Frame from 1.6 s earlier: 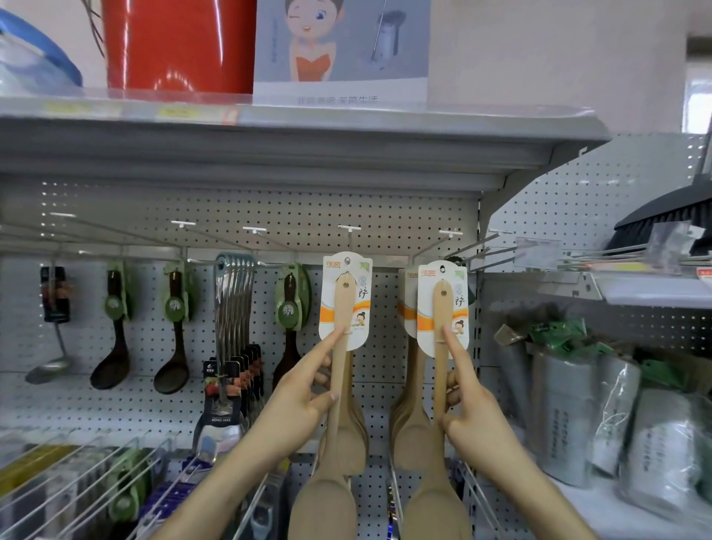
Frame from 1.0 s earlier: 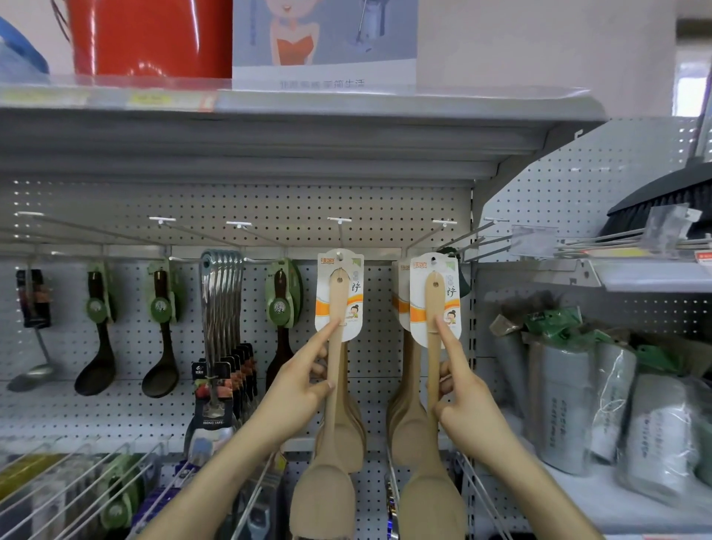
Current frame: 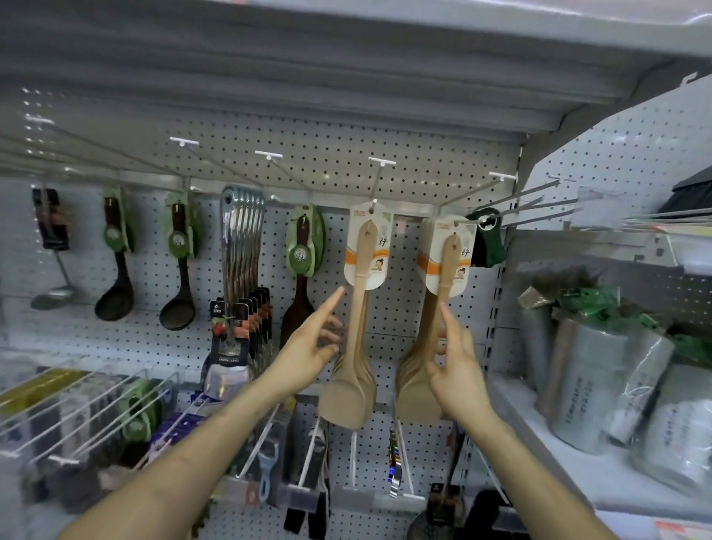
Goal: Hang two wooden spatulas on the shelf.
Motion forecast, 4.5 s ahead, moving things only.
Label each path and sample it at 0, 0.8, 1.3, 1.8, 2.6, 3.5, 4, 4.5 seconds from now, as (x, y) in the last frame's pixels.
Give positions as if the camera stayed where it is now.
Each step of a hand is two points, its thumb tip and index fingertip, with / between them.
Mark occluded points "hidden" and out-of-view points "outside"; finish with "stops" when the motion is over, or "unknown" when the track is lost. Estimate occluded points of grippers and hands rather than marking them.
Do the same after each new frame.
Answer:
left hand: (334, 345)/(343, 288) outside unknown
right hand: (432, 364)/(443, 300) outside unknown

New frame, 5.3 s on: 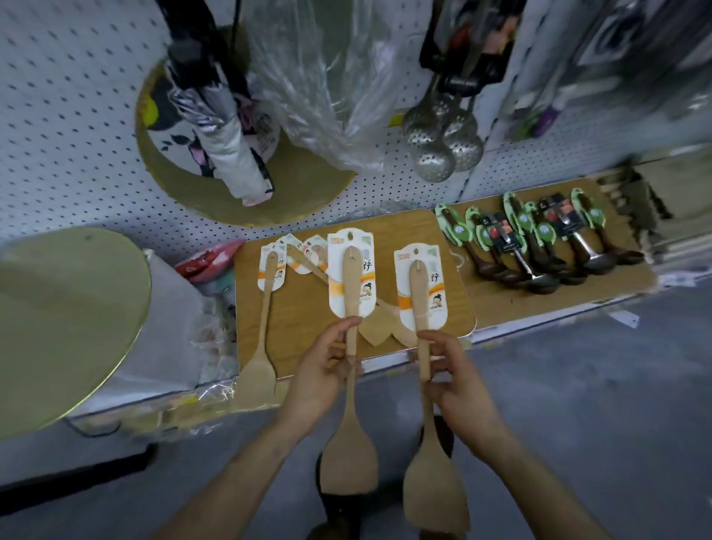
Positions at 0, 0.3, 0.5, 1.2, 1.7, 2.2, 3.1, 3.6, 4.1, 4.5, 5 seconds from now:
wooden spatula with white card: (350, 362) (442, 390) (567, 404) outside outside outside outside outside outside outside outside
wooden spatula with white card: (426, 384) (534, 420) (672, 444) outside outside outside outside outside outside outside outside
left hand: (350, 358)/(360, 320) (448, 386)/(476, 340) (568, 394)/(631, 343) outside outside outside outside outside outside unknown
right hand: (428, 384)/(418, 337) (528, 423)/(559, 353) (678, 456)/outside outside outside outside outside outside outside unknown

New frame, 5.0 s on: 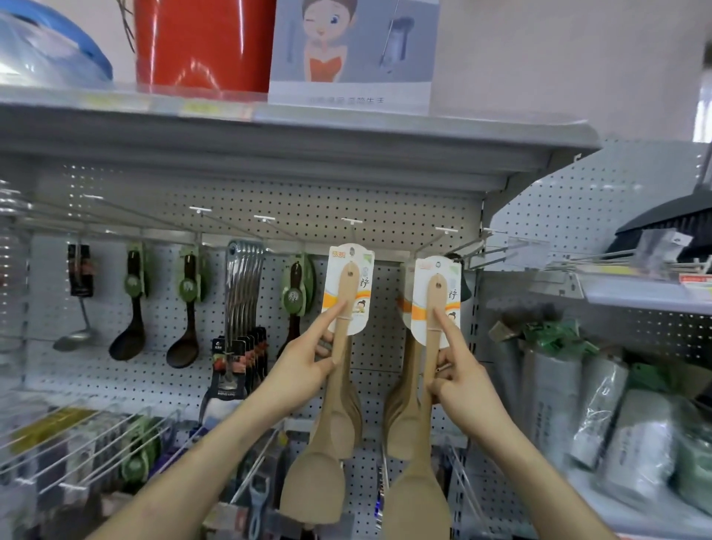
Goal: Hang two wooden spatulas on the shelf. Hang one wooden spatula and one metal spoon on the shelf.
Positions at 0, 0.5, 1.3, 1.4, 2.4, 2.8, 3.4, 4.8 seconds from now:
wooden spatula with white card: (334, 384) (339, 376) (340, 351) stops
wooden spatula with white card: (426, 401) (413, 393) (412, 356) stops
left hand: (334, 354)/(348, 296) (339, 346)/(348, 294) (296, 407)/(303, 351) (272, 444)/(280, 388) outside outside outside outside
right hand: (443, 381)/(433, 306) (429, 372)/(423, 304) (427, 388)/(444, 335) (409, 412)/(414, 364) outside outside outside outside

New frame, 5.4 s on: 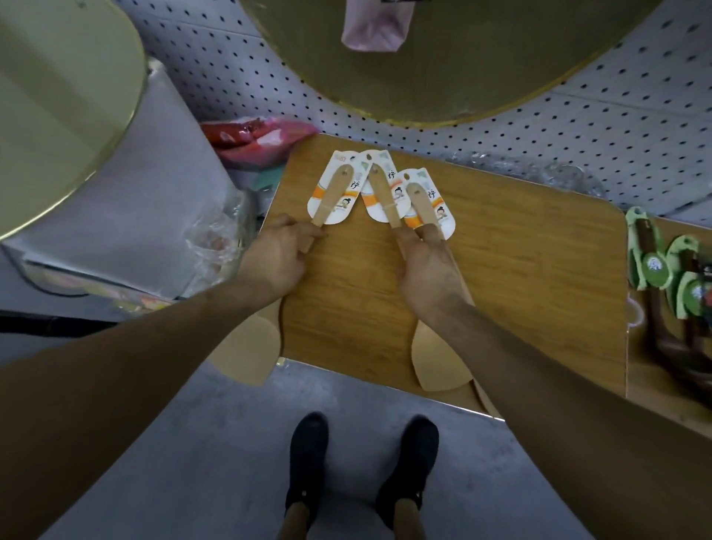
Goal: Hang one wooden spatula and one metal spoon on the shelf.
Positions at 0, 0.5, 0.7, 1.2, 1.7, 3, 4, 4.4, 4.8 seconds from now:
wooden spatula with white card: (291, 265) (308, 328) (367, 365) outside hidden hidden hidden hidden hidden
wooden spatula with white card: (411, 269) (427, 388) (508, 481) hidden hidden hidden hidden hidden hidden
left hand: (297, 257)/(319, 234) (307, 313)/(337, 270) (367, 344)/(406, 273) outside unknown
right hand: (415, 267)/(402, 222) (434, 384)/(426, 317) (501, 461)/(558, 377) unknown

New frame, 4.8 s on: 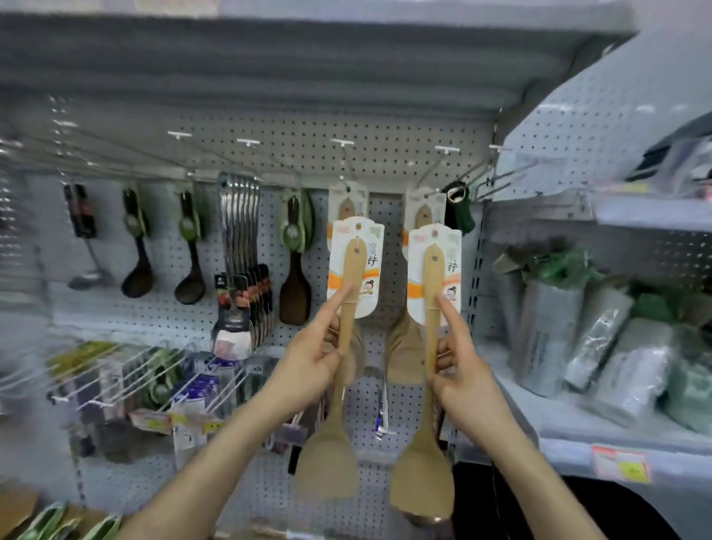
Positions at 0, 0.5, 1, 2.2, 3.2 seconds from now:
wooden spatula with white card: (342, 359) (333, 306) (330, 296) (340, 277) hidden
wooden spatula with white card: (429, 371) (426, 322) (419, 316) (410, 288) hidden
left hand: (336, 350)/(355, 285) (328, 293)/(340, 232) (325, 289)/(337, 231) (299, 352)/(303, 306) outside
right hand: (429, 369)/(438, 294) (434, 321)/(440, 244) (428, 316)/(432, 245) (397, 353)/(401, 307) outside

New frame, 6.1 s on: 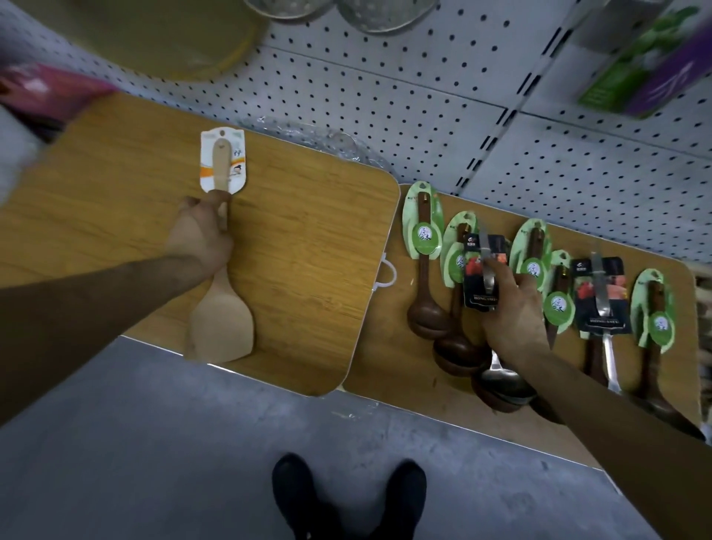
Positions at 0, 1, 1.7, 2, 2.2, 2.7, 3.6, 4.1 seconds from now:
wooden spatula with white card: (221, 245) (311, 288) hidden hidden hidden hidden hidden hidden
metal spoon with black card: (492, 317) (479, 286) outside hidden hidden hidden hidden hidden
left hand: (223, 220)/(230, 197) (312, 276)/(331, 227) outside/(678, 434) unknown
right hand: (493, 311)/(490, 258) (476, 304)/(481, 245) outside unknown

